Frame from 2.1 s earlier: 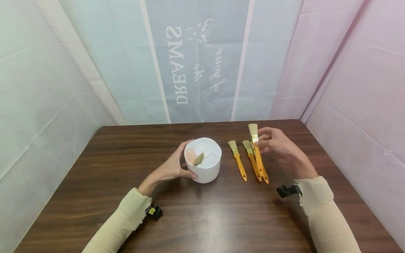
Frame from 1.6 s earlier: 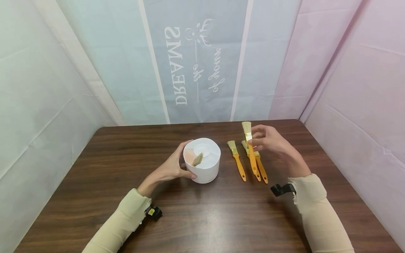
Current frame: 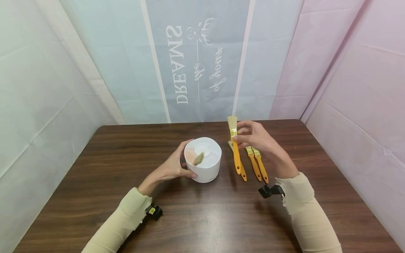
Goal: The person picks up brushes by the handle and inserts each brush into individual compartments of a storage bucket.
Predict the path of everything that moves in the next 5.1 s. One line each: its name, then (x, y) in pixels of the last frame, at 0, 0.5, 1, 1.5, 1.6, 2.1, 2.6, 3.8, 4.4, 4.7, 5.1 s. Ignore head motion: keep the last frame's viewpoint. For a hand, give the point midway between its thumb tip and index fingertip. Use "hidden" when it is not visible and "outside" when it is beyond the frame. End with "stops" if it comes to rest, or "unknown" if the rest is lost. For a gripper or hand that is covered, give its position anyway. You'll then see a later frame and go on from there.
paintbrush with orange handle: (235, 145) (233, 144) (231, 142) (230, 140) (229, 140) (229, 135) stops
right hand: (238, 132) (235, 131) (235, 130) (234, 128) (234, 128) (237, 124) (236, 124) (235, 122) stops

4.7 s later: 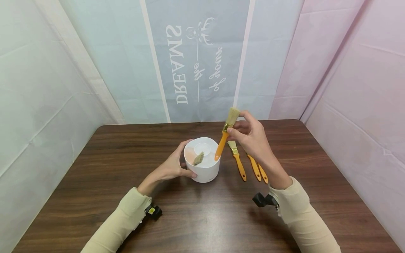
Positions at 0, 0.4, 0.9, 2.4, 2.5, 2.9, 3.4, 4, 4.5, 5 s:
paintbrush with orange handle: (226, 134) (226, 134) (224, 135) (222, 137) (222, 137) (222, 138) (222, 139) stops
right hand: (231, 123) (231, 122) (231, 122) (228, 124) (228, 124) (228, 125) (228, 128) (228, 129) stops

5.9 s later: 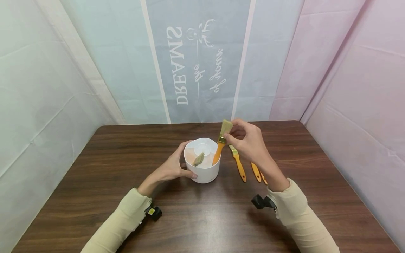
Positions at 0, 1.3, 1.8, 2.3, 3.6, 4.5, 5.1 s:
paintbrush with orange handle: (221, 143) (221, 143) (221, 146) (220, 148) (221, 148) (220, 151) (220, 152)
right hand: (228, 132) (227, 133) (227, 137) (227, 140) (226, 143) (225, 147) (224, 148)

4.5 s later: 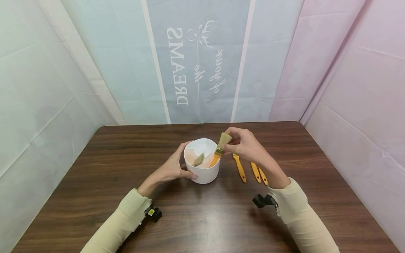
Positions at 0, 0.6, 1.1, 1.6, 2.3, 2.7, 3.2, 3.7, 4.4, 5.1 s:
paintbrush with orange handle: (219, 150) (218, 151) (217, 151) (217, 150) (217, 152) (216, 152) (216, 153) (216, 153) (217, 152) (212, 158)
right hand: (225, 146) (223, 147) (223, 147) (222, 148) (222, 149) (222, 149) (222, 150) (222, 151) (224, 150) (247, 139)

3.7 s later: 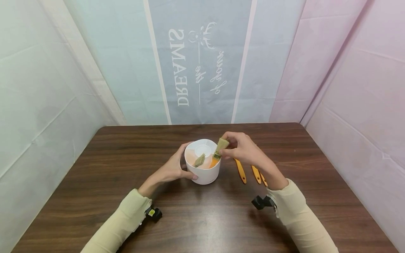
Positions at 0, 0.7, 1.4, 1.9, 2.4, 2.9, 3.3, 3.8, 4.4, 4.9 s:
paintbrush with orange handle: (218, 154) (218, 154) (201, 163) stops
paintbrush with orange handle: (264, 179) (264, 179) (264, 179) (264, 179) (264, 179) (264, 179) (264, 179) (264, 179) (260, 164) (259, 164)
right hand: (223, 151) (224, 151) (248, 140) (264, 138) (264, 148) (263, 152) stops

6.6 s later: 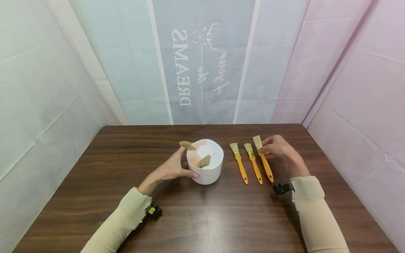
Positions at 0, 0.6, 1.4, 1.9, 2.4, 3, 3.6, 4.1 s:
paintbrush with orange handle: (263, 158) (262, 157) (258, 153) (254, 151) (250, 148) (246, 144) (242, 142) (239, 140)
right hand: (264, 148) (262, 147) (258, 141) (255, 138) (252, 134) (248, 130) (246, 128) (244, 127)

